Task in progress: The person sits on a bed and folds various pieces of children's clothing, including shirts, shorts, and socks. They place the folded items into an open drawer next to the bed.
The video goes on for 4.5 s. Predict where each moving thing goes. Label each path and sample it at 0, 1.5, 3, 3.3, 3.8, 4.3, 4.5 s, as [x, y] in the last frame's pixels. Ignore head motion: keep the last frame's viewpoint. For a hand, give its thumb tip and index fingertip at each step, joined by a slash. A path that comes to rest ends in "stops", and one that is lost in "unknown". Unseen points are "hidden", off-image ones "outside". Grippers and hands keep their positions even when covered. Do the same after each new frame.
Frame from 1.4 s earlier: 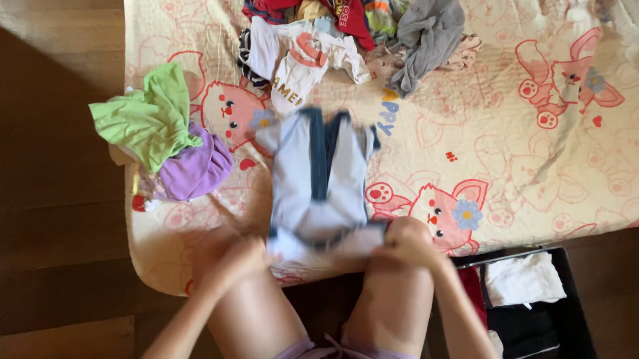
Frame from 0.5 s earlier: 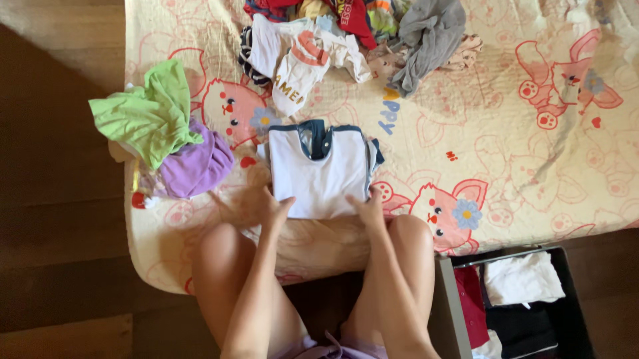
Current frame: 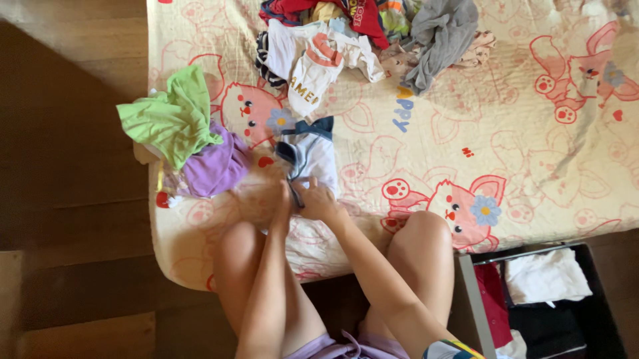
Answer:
light blue shirt with navy trim: [310, 160] [387, 259] [602, 338] hidden hidden hidden hidden
white shirt with gold letters and orange print: [316, 68] [316, 68] [316, 68] [316, 68] [316, 68] [345, 83] [320, 177]
left hand: [294, 186]/[291, 182] [365, 250]/[368, 246] [359, 217]/[355, 203] [360, 215]/[355, 200] [367, 213]/[361, 197] [353, 214]/[353, 200] [289, 210]/[308, 190]
right hand: [299, 206]/[294, 179] [394, 271]/[402, 245] [550, 306]/[587, 317] [592, 284]/[632, 301] [322, 114]/[316, 118] [349, 124]/[349, 112] [358, 197]/[349, 190]

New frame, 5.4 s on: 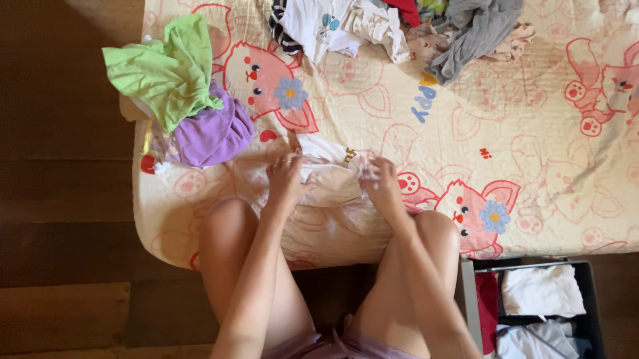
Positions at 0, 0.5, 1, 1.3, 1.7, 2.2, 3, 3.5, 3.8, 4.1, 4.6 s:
white shirt with gold letters and orange print: [327, 175] [325, 177] [363, 178] [362, 174] [338, 184] [316, 177] [471, 159] [419, 133] [417, 132] [417, 132] hidden
white shirt with teal balloon print: [313, 25] [313, 25] [313, 25] [313, 25] [313, 25] [313, 25] [313, 25] [306, 18] [331, 40] [360, 174] [437, 119]
left hand: [313, 183]/[305, 159] [286, 158]/[279, 165] [310, 156]/[295, 153] [299, 158]/[287, 155] [264, 158]/[271, 160] [290, 165]/[281, 159] [305, 105]/[302, 113] [284, 35]/[280, 44] [302, 88]/[303, 87] [338, 216]/[335, 208] [305, 114]/[293, 101]
right hand: [363, 182]/[370, 168] [293, 179]/[312, 175] [431, 181]/[428, 183] [439, 176]/[439, 177] [391, 169]/[399, 163] [351, 168]/[360, 169] [493, 150]/[487, 148] [434, 159]/[425, 161] [407, 159]/[415, 157] [373, 165]/[353, 172] [460, 114]/[455, 108]

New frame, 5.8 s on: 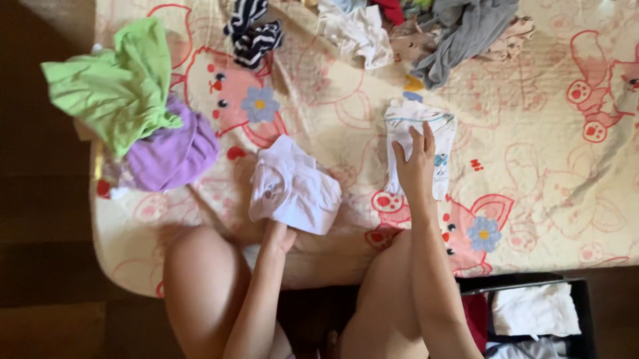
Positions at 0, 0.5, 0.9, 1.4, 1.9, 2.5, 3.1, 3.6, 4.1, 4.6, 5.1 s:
pale lavender-white shirt: [295, 187] [289, 198] [293, 196] [304, 204] [365, 227] [302, 184] [346, 191] [334, 225] outside hidden hidden
left hand: [287, 194]/[295, 192] [252, 213]/[260, 203] [290, 174]/[257, 151] [339, 225]/[333, 207] [298, 154]/[272, 153] [225, 154]/[208, 151] [318, 163]/[320, 150] [282, 200]/[282, 198] [185, 347]/[219, 319] unknown
right hand: [395, 147]/[411, 132] [316, 201]/[311, 201] [327, 201]/[321, 195] [354, 222]/[338, 212] [431, 245]/[426, 236] [393, 184]/[394, 180] [402, 169]/[382, 188] [354, 212]/[361, 215] outside/[233, 344] outside outside

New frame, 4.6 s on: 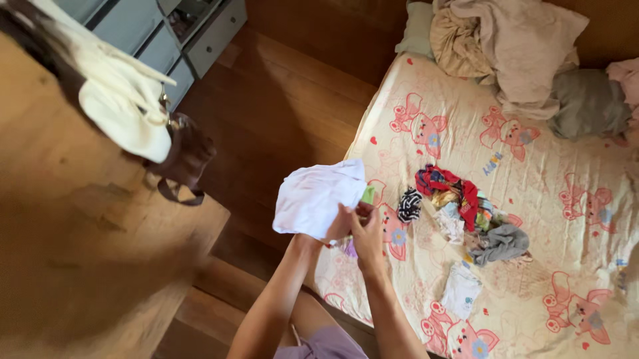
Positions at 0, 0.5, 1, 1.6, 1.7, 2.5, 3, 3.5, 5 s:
pale lavender-white shirt: [319, 199] [280, 157] [233, 149] [251, 155] [249, 145] [176, 65] [137, 150] [137, 150] hidden
wide white plastic dresser drawer: hidden [9, 54] [9, 54] [32, 111] [40, 115] [86, 204] [125, 205] [107, 195] hidden
left hand: [335, 192]/[346, 185] [302, 158]/[312, 148] [245, 143]/[253, 131] [85, 111]/[78, 114] [92, 116]/[83, 117] [172, 207]/[163, 205] [209, 211]/[186, 226] [218, 190]/[198, 204] [304, 189]/[310, 196]
right hand: [350, 209]/[357, 204] [328, 161]/[344, 144] [236, 148]/[230, 114] [262, 145]/[265, 153] [259, 135]/[261, 144] [198, 65]/[203, 73] [138, 130]/[144, 136] [208, 138]/[191, 139] [118, 76]/[116, 125]

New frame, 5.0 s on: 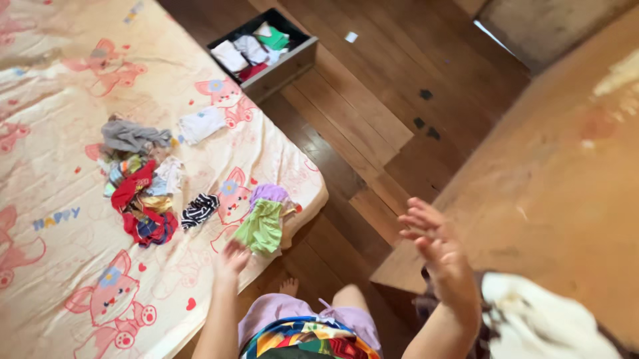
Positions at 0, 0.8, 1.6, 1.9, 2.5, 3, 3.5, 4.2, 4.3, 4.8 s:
white shirt with teal balloon print: [202, 125] [202, 125] [202, 125] [202, 125] [113, 117] [119, 135] [137, 24] [171, 31] [170, 34] hidden
left hand: [240, 235]/[236, 225] [230, 197]/[235, 203] [182, 97]/[196, 102] [202, 105]/[209, 108] [197, 111]/[179, 132] [203, 129]/[188, 150] [200, 137]/[186, 148] [194, 140]/[184, 148] [187, 139]/[178, 146] [184, 140]/[176, 147]
right hand: [422, 237]/[415, 206] [292, 54]/[284, 42] outside [188, 14]/[186, 19] [116, 109]/[116, 107] [117, 127]/[114, 129] [148, 29]/[149, 31] [170, 44]/[166, 27] [169, 48]/[161, 31] [121, 73]/[109, 67]

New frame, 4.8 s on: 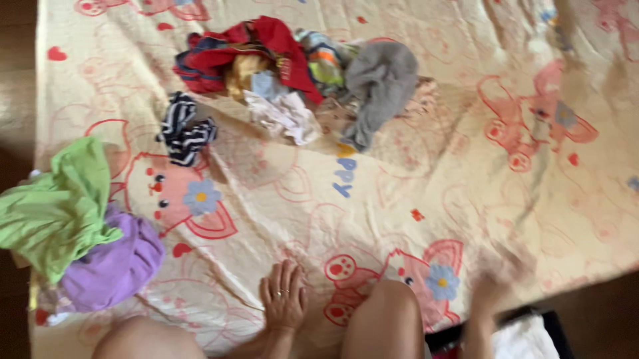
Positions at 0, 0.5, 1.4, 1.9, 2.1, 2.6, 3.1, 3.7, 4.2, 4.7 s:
white tank top: [284, 116] [274, 106] [280, 228] [274, 268] [311, 273] [242, 216] [226, 239] [305, 287] [296, 291] [277, 155]
left hand: [302, 286]/[294, 265] [302, 282]/[295, 262] [191, 231]/[188, 226] [221, 279]/[243, 269] [309, 263]/[338, 249] [103, 209]/[97, 184] [128, 343]/[118, 328] [265, 288]/[243, 281] [230, 259]/[231, 254] [161, 150]/[161, 148]
right hand: [477, 264]/[494, 250] [284, 130]/[285, 117] [355, 225]/[352, 232] [365, 223]/[356, 220] [342, 261]/[348, 226] [371, 208]/[373, 205] [364, 186]/[356, 176] [359, 261]/[371, 266] [352, 264]/[353, 256] [362, 168]/[375, 147]

